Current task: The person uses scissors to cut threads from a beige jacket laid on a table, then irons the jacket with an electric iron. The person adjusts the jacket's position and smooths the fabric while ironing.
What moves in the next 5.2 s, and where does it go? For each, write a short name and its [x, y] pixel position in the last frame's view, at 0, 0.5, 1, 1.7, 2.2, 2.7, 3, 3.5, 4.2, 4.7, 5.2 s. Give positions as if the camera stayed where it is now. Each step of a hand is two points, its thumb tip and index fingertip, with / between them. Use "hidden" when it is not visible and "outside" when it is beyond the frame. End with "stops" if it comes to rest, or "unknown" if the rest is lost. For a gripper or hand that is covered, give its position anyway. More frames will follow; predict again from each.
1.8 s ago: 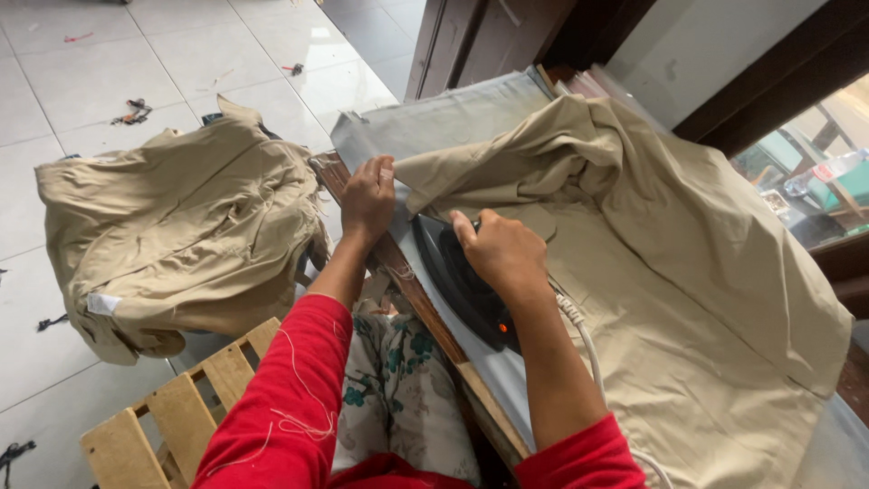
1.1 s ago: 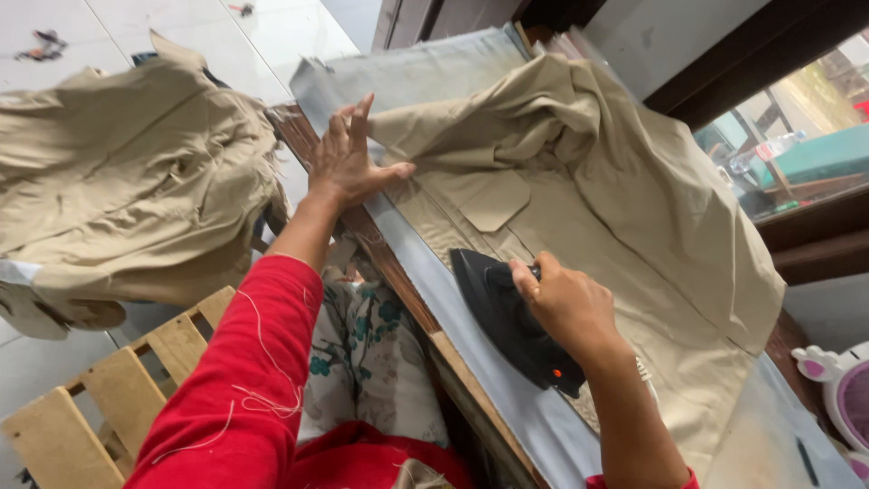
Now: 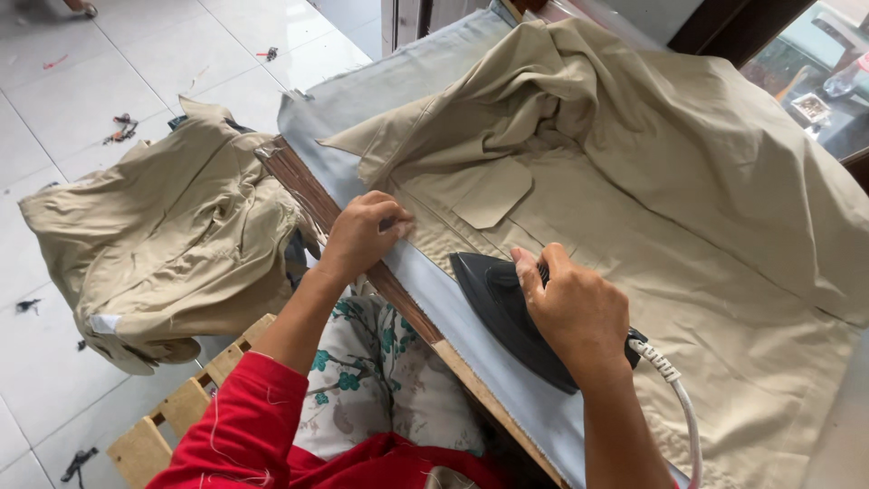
black electric iron: [523, 315] [522, 315] [523, 315] [565, 362] [654, 448] [672, 442] [699, 465] [674, 422] [594, 381] [578, 365] [565, 347]
left hand: [404, 232]/[407, 219] [436, 228]/[431, 225] [423, 213]/[417, 217] [454, 244]/[451, 211] [442, 252]/[443, 212] [441, 251]/[441, 212] [444, 256]/[442, 217] [442, 255]/[437, 212] [442, 254]/[433, 212] [432, 240]/[437, 210] [421, 245]/[432, 211]
right hand: [517, 257]/[547, 277] [516, 256]/[544, 275] [512, 261]/[545, 276] [554, 313]/[585, 318] [655, 427]/[691, 444] [682, 418]/[718, 436] [714, 438]/[752, 472] [674, 388]/[703, 413] [588, 345]/[620, 362] [571, 327]/[605, 349] [544, 308]/[566, 323]

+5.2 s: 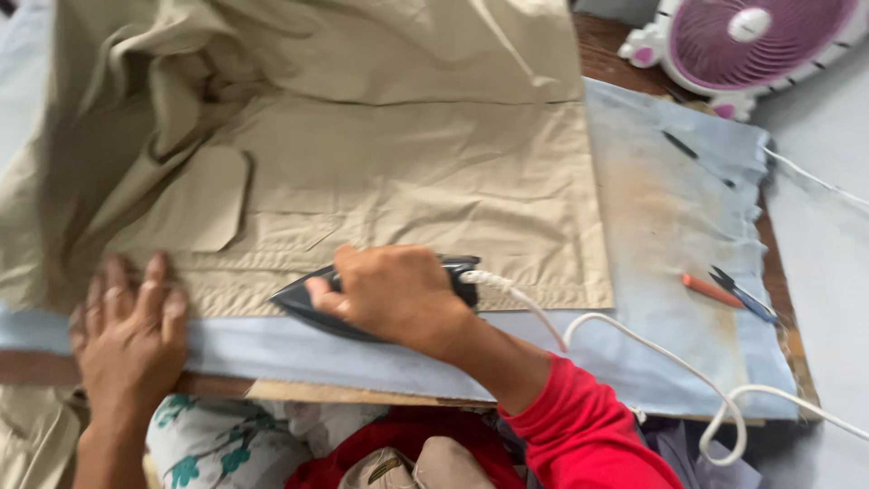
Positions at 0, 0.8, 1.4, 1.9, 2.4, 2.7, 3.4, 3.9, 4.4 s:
black electric iron: [364, 299] [477, 289] [522, 290] [589, 279] [523, 286] [476, 289] [385, 294] [308, 318] [224, 325]
beige jacket: [319, 143] [319, 143] [319, 143] [319, 143] [319, 143] [319, 143] [319, 143] [319, 143] [354, 147]
left hand: [173, 303]/[157, 259] [221, 261]/[208, 218] [224, 261]/[210, 218] [217, 263]/[206, 223] [218, 268]/[203, 230] [218, 270]/[204, 233] [212, 268]/[195, 234] [142, 284]/[130, 255] outside
right hand: [317, 284]/[354, 275] [435, 282]/[477, 279] [490, 279]/[531, 282] [568, 269]/[609, 278] [499, 277]/[539, 281] [447, 282]/[491, 283] [353, 271]/[394, 267] [261, 291]/[316, 275] [150, 282]/[217, 274]

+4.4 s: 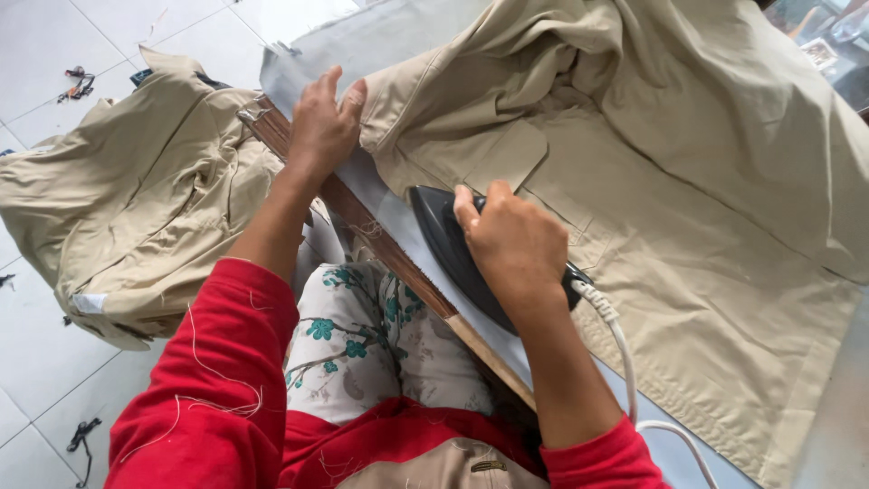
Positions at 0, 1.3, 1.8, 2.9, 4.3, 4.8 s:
black electric iron: [475, 255] [430, 226] [448, 240] [592, 223] [560, 237] [613, 325]
beige jacket: [631, 190] [628, 176] [620, 167] [612, 169] stops
left hand: [362, 84]/[341, 69] [353, 90]/[349, 91] [355, 92]/[349, 94] [494, 239]/[477, 185] [471, 222]/[457, 171] [478, 225]/[468, 184]
right hand: [463, 192]/[495, 216] [409, 153]/[449, 178] [432, 177]/[468, 199] [603, 145]/[622, 173] [548, 187]/[578, 210] [609, 282]/[634, 295]

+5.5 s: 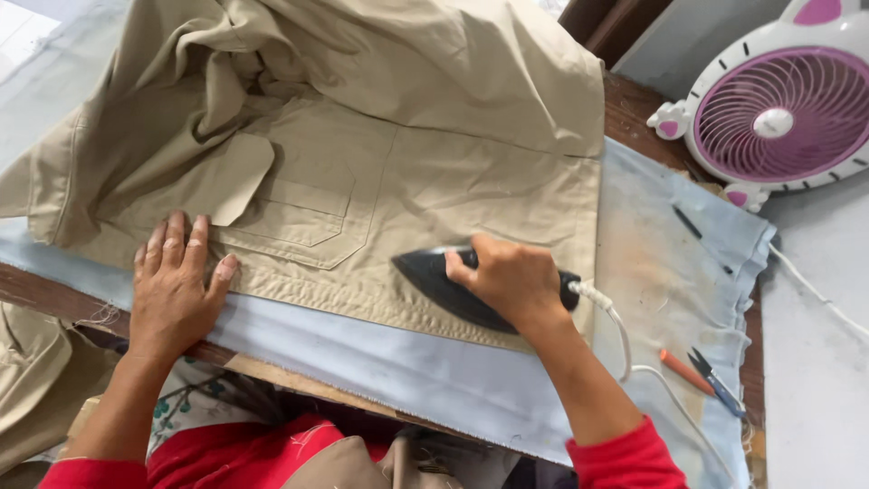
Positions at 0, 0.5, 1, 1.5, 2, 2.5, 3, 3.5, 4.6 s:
black electric iron: [475, 284] [436, 238] [399, 238] [417, 225] [467, 229] [523, 307] [470, 334] [303, 306] [135, 276]
left hand: [229, 264]/[203, 219] [228, 269]/[198, 222] [228, 274]/[195, 224] [226, 276]/[197, 224] [228, 276]/[199, 226] [227, 276]/[195, 225] [202, 272]/[187, 219] [101, 243]/[88, 211] [14, 166]/[33, 175]
right hand: [455, 253]/[489, 263] [426, 191]/[461, 182] [388, 167]/[423, 175] [411, 168]/[443, 179] [466, 173]/[504, 175] [530, 252]/[562, 265] [448, 320]/[488, 311] [270, 288]/[322, 273] [67, 248]/[143, 232]

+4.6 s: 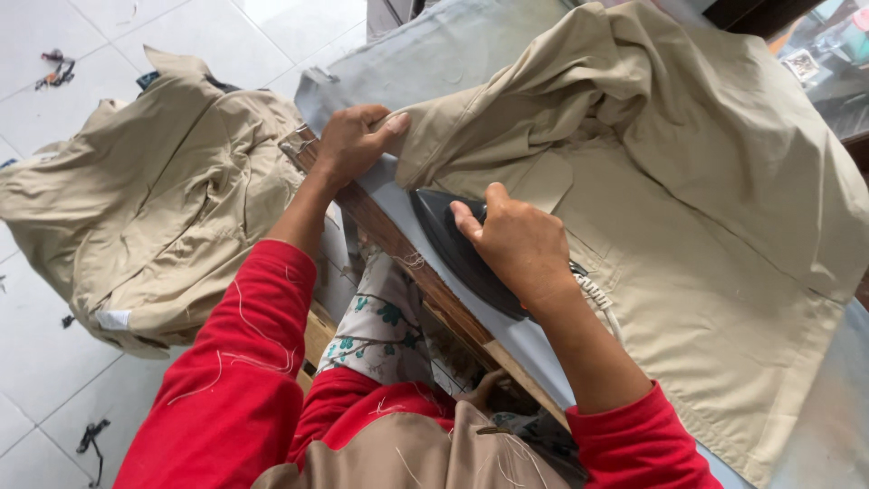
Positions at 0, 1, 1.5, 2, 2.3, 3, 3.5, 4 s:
black electric iron: [482, 251] [677, 400] [617, 297] [606, 311] [610, 313] [604, 358] [739, 393] [681, 347]
left hand: [406, 119]/[396, 125] [434, 176]/[457, 163] [424, 171]/[435, 164] [441, 182]/[438, 174] [428, 168]/[417, 167] [540, 265]/[534, 270] [581, 341]/[589, 298] [568, 336]/[581, 295]
right hand: [454, 211]/[495, 217] [673, 369]/[698, 378] [614, 249]/[637, 264] [599, 267]/[622, 277] [604, 267]/[624, 278] [594, 330]/[625, 341] [778, 343]/[796, 372] [702, 293]/[718, 316]

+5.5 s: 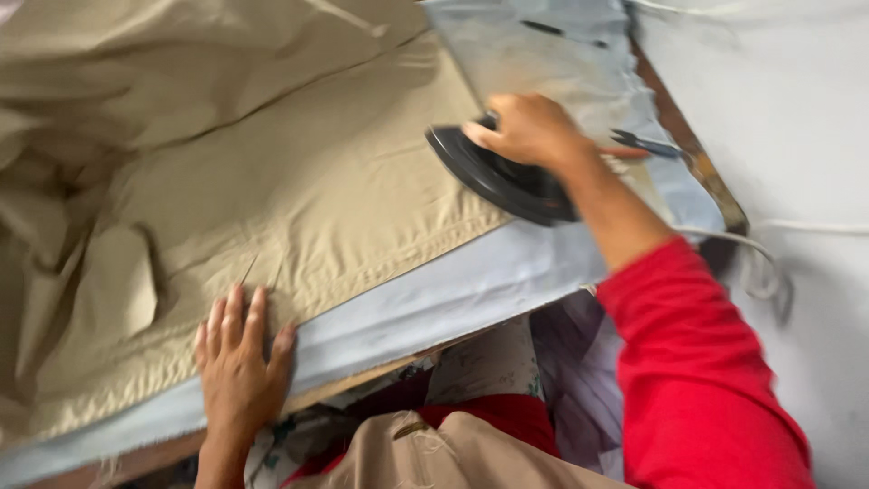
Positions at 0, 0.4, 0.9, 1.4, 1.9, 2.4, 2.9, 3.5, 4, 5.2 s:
black electric iron: [505, 174] [443, 243] [370, 258] [305, 313] [291, 327] [321, 243] [215, 198] [201, 212] [272, 304] [233, 330]
left hand: [286, 330]/[262, 290] [200, 352]/[155, 325] [204, 353]/[157, 331] [118, 388]/[75, 372] [93, 401]/[71, 376] [93, 398]/[68, 378] [93, 403]/[65, 378] [90, 402]/[65, 378] [90, 399]/[49, 381] [73, 426]/[33, 398]
right hand: [466, 131]/[502, 128] [416, 239]/[444, 217] [336, 260]/[362, 228] [256, 320]/[297, 279] [240, 338]/[287, 294] [270, 225]/[313, 197] [137, 171]/[182, 141] [121, 188]/[170, 156] [203, 293]/[261, 257] [163, 342]/[212, 287]

